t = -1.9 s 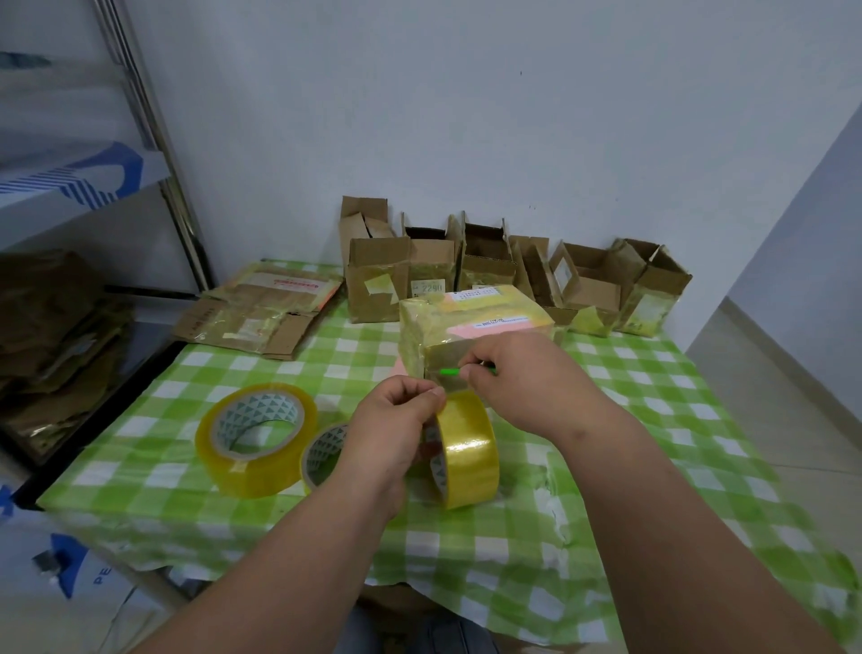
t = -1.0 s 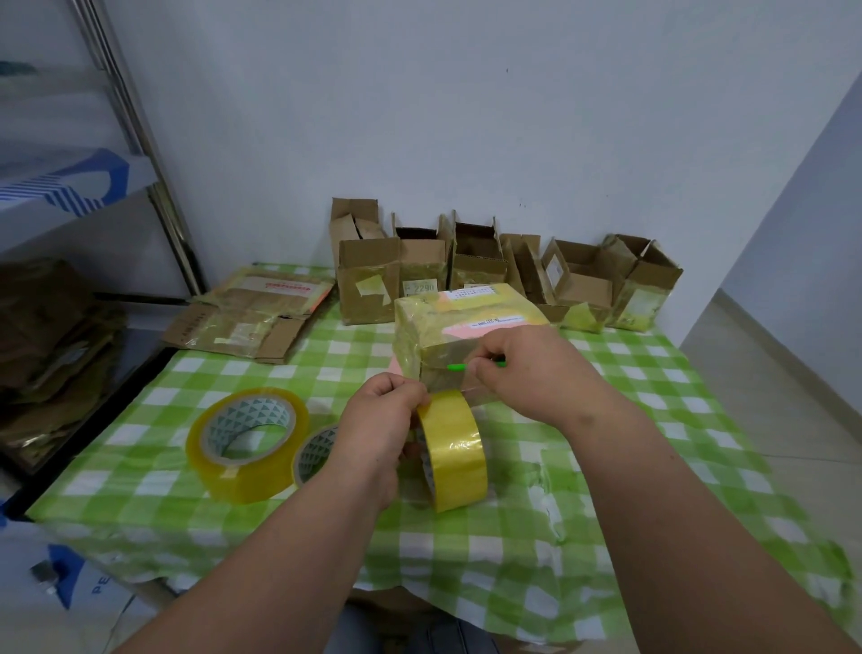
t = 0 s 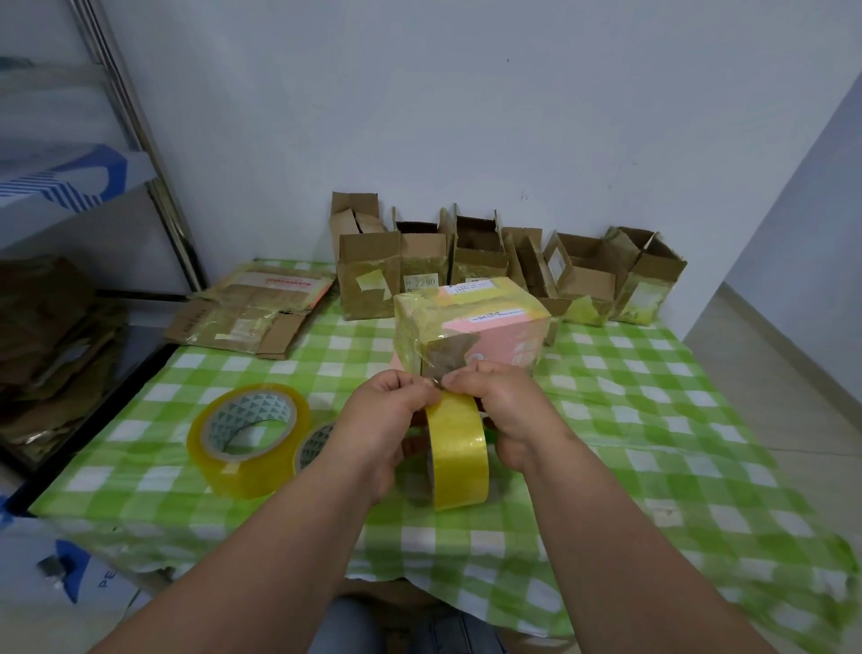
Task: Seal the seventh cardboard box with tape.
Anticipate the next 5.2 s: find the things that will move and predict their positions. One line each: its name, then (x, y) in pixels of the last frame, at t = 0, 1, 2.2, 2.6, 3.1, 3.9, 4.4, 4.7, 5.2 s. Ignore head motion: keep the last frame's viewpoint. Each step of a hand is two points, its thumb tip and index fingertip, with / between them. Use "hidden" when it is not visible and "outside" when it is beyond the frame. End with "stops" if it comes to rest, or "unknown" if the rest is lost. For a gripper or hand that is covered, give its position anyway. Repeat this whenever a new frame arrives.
yellow packing tape roll: (457, 450) (460, 432) (477, 441) (472, 437) (468, 452) (462, 454) (469, 419) (472, 457) (477, 467)
left hand: (441, 394)/(433, 389) (432, 353)/(439, 311) (488, 415)/(464, 361) (482, 408)/(455, 368) (455, 397)/(481, 377) (449, 393)/(457, 399) (422, 408)/(424, 418) (401, 390)/(403, 380) (431, 306)/(392, 302)
right hand: (435, 385)/(442, 388) (462, 367)/(467, 374) (475, 375)/(473, 386) (482, 377)/(477, 387) (473, 385)/(470, 387) (462, 400)/(470, 407) (455, 436)/(465, 420) (438, 493)/(456, 485) (530, 325)/(579, 305)

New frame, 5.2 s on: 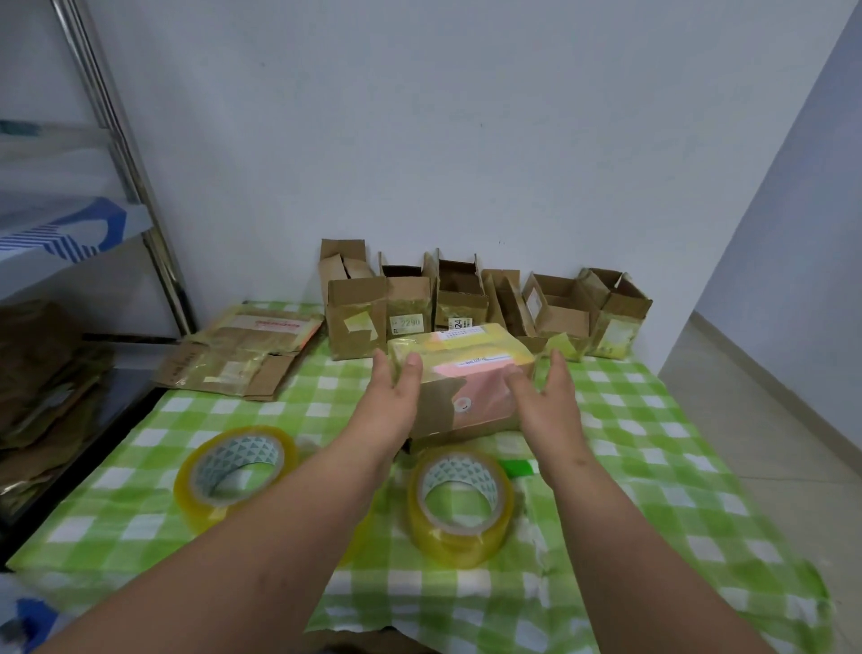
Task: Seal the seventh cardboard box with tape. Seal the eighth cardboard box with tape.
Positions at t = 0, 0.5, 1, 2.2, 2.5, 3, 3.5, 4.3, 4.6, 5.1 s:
pink and yellow printed cardboard box: (461, 383) (458, 384) (439, 369) (423, 341) (424, 342) (446, 321) (648, 323) (596, 353) (602, 349) (606, 352)
left hand: (413, 349)/(377, 344) (420, 372)/(384, 347) (385, 319)/(375, 335) (372, 351)/(381, 329) (375, 355)/(377, 331) (385, 301)/(380, 275) (630, 335)/(600, 297) (565, 350)/(542, 295) (483, 335)/(462, 285) (289, 377)/(281, 337)
right hand: (507, 364)/(552, 344) (503, 379)/(512, 340) (520, 340)/(500, 322) (463, 338)/(466, 343) (459, 351)/(463, 342) (494, 324)/(499, 316) (698, 340)/(713, 336) (635, 383)/(655, 366) (598, 358)/(614, 335) (360, 370)/(378, 333)

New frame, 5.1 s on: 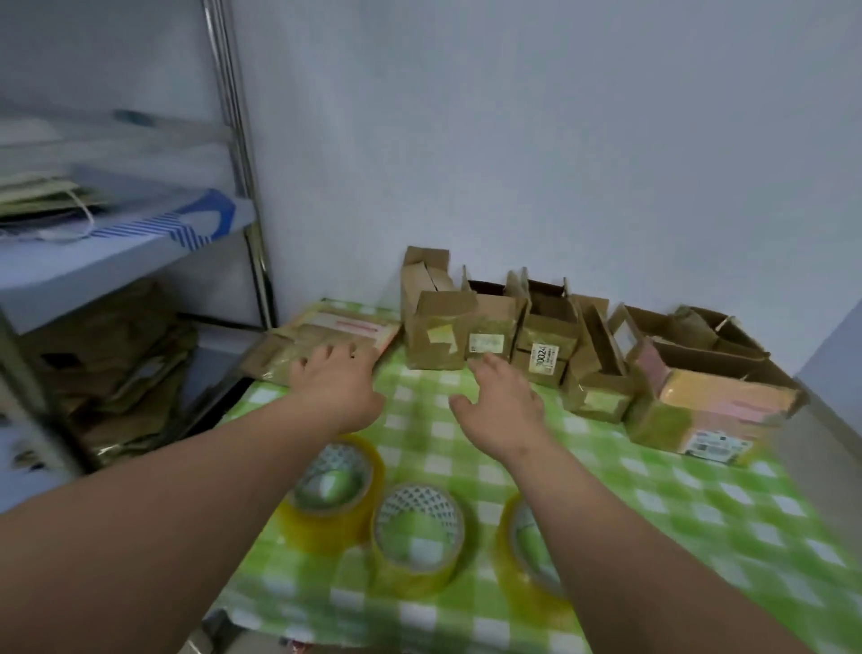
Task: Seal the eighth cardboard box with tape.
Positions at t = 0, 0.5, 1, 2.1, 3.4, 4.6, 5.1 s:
brown cardboard box with white shipping label: (323, 340) (326, 348) (324, 308) (508, 361) (496, 401) (496, 406) (495, 415)
left hand: (380, 388)/(372, 345) (360, 403)/(340, 375) (291, 298)/(296, 319) (408, 295)/(431, 308) (468, 392)/(467, 375) (468, 389)/(464, 293) (460, 376)/(472, 342)
right hand: (452, 391)/(470, 353) (414, 407)/(422, 378) (414, 411)/(420, 382) (623, 355)/(644, 326) (564, 390)/(533, 364) (536, 394)/(573, 327) (539, 393)/(540, 371)

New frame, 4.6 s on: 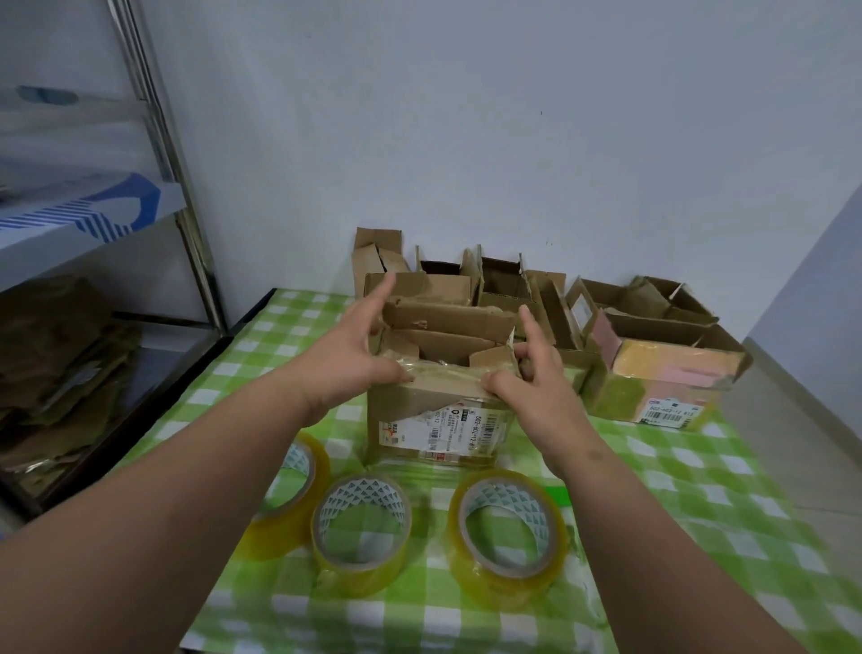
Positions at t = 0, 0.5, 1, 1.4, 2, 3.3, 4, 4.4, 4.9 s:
yellow packing tape roll: (506, 538) (506, 538) (506, 538) (506, 538) (506, 538) (498, 520) (482, 413) (500, 334) (560, 323)
left hand: (411, 373)/(402, 272) (401, 361)/(414, 323) (398, 364)/(410, 339) (383, 359)/(407, 343) (404, 368)/(398, 341) (457, 539)/(456, 473) (399, 351)/(403, 378) (373, 255)/(379, 281) (351, 280)/(358, 294)
right hand: (481, 373)/(518, 302) (485, 372)/(484, 350) (490, 367)/(472, 347) (490, 363)/(475, 364) (503, 360)/(491, 345) (475, 561)/(515, 579) (490, 456)/(519, 455) (515, 323)/(530, 326) (541, 274)/(564, 293)

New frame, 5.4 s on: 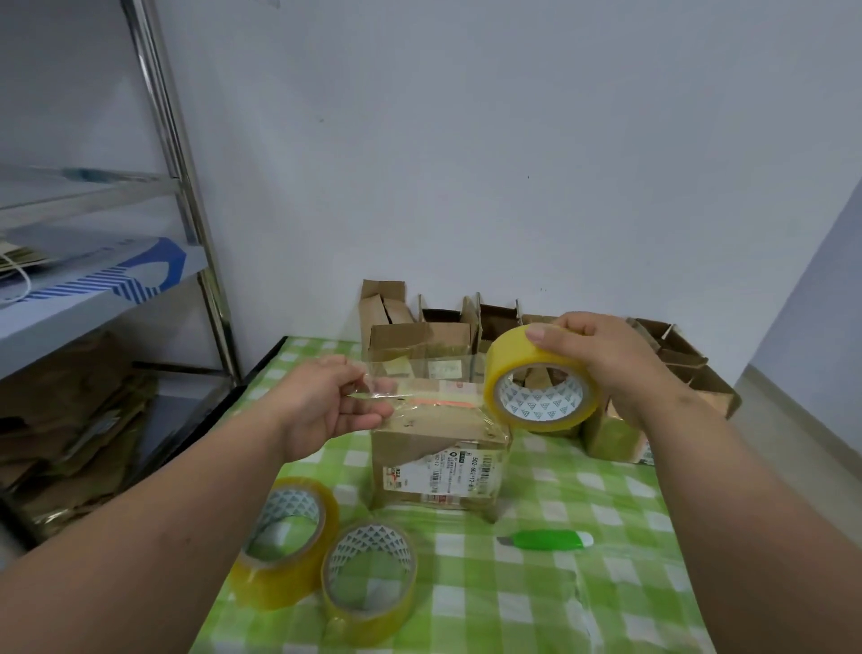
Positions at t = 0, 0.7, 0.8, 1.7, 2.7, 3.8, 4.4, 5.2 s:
brown cardboard box with white shipping label: (439, 448) (439, 448) (439, 448) (439, 448) (440, 448) (440, 454) (415, 435) (422, 440)
yellow packing tape roll: (543, 380) (575, 400) (582, 409) (568, 425) (551, 445) (537, 469) (493, 481) (461, 514)
left hand: (362, 369)/(366, 379) (363, 363)/(372, 371) (358, 362)/(370, 370) (356, 394)/(358, 396) (406, 392)/(377, 384) (502, 461)/(493, 392) (442, 446)/(450, 388) (416, 447)/(443, 404)
right hand: (516, 332)/(538, 350) (560, 341)/(597, 378) (547, 355)/(596, 384) (524, 378)/(553, 388) (532, 395)/(546, 413) (526, 416)/(525, 423) (495, 461)/(493, 428) (469, 527)/(455, 511)

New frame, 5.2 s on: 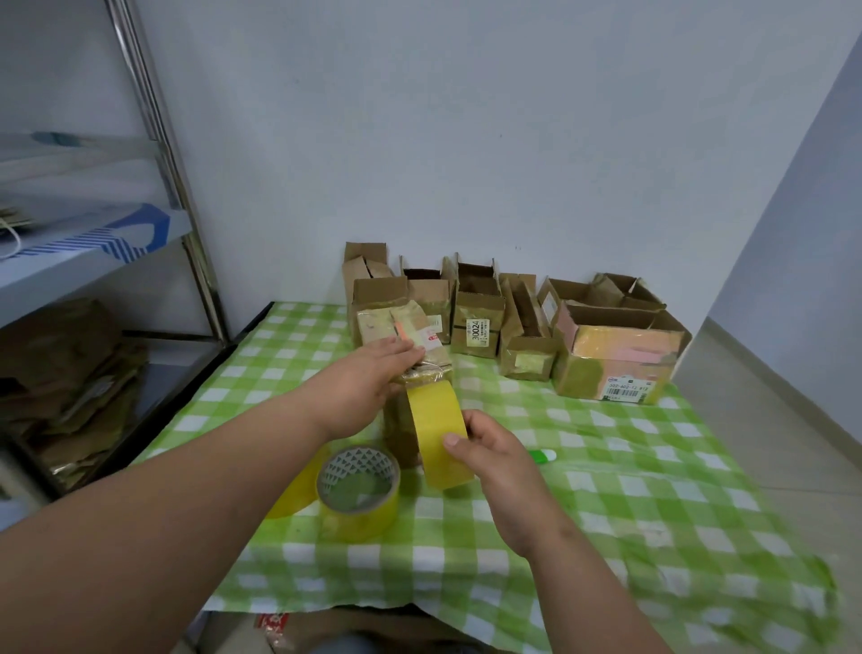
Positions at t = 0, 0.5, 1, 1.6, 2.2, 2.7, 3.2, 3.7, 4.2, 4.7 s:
brown cardboard box with white shipping label: (403, 373) (414, 371) (419, 367) (413, 358) (413, 358) (413, 358) (413, 358) (414, 347) stops
yellow packing tape roll: (438, 433) (441, 474) (435, 459) (440, 459) (440, 464) (440, 463) (442, 465) (421, 432) (418, 432) (421, 411)
green utility knife: (536, 457) (536, 457) (515, 462) (506, 408) (446, 399) (471, 397) (498, 406) (480, 435) stops
left hand: (397, 380)/(421, 343) (393, 368)/(421, 333) (403, 363)/(403, 336) (426, 400)/(410, 394) (421, 404)/(423, 412) (417, 408)/(419, 413) (423, 403)/(424, 412) (413, 389)/(409, 400) (405, 387)/(402, 400) (403, 363)/(406, 374)
right hand: (443, 438)/(431, 426) (442, 482)/(434, 459) (496, 453)/(480, 444) (512, 414)/(507, 404) (446, 395)/(437, 393) (480, 391)/(472, 400) (482, 395)/(479, 379) (423, 359)/(435, 333) (415, 364)/(431, 336) (411, 440)/(409, 429)

